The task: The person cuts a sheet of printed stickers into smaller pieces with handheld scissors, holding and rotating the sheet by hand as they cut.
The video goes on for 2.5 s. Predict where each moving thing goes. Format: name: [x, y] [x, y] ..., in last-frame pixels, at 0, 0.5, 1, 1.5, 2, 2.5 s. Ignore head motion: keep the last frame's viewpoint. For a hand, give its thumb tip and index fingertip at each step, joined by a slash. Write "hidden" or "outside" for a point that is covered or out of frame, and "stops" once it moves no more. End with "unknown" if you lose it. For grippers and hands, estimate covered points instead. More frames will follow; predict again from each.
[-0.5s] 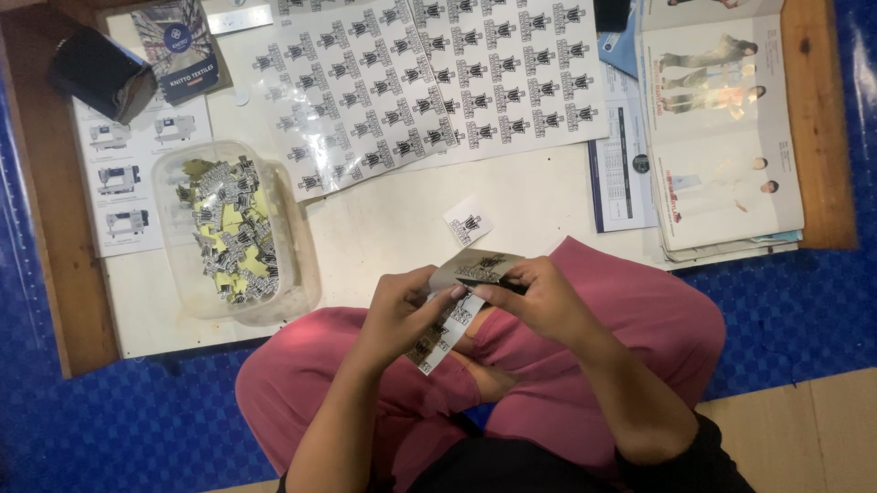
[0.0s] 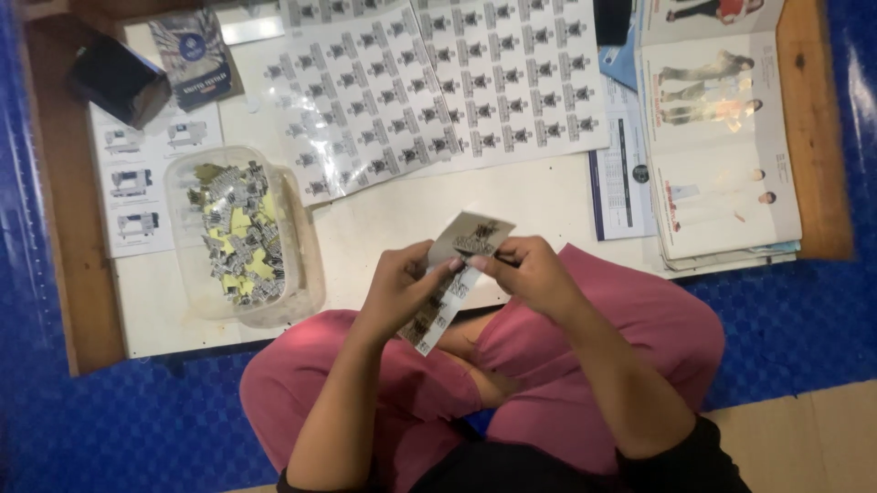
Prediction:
printed sticker strip: [456, 283] [443, 239] [443, 256] [449, 257] stops
small black scissors: [488, 257] [476, 209] [475, 226] stops
left hand: [462, 268]/[453, 275] [458, 220]/[449, 226] [449, 238]/[447, 240] [450, 238]/[452, 235] [454, 236]/[448, 246] [459, 234]/[437, 253]
right hand: [464, 260]/[495, 283] [457, 211]/[481, 231] [457, 230]/[480, 250] [447, 222]/[490, 256] [447, 218]/[491, 255] [454, 224]/[452, 239]

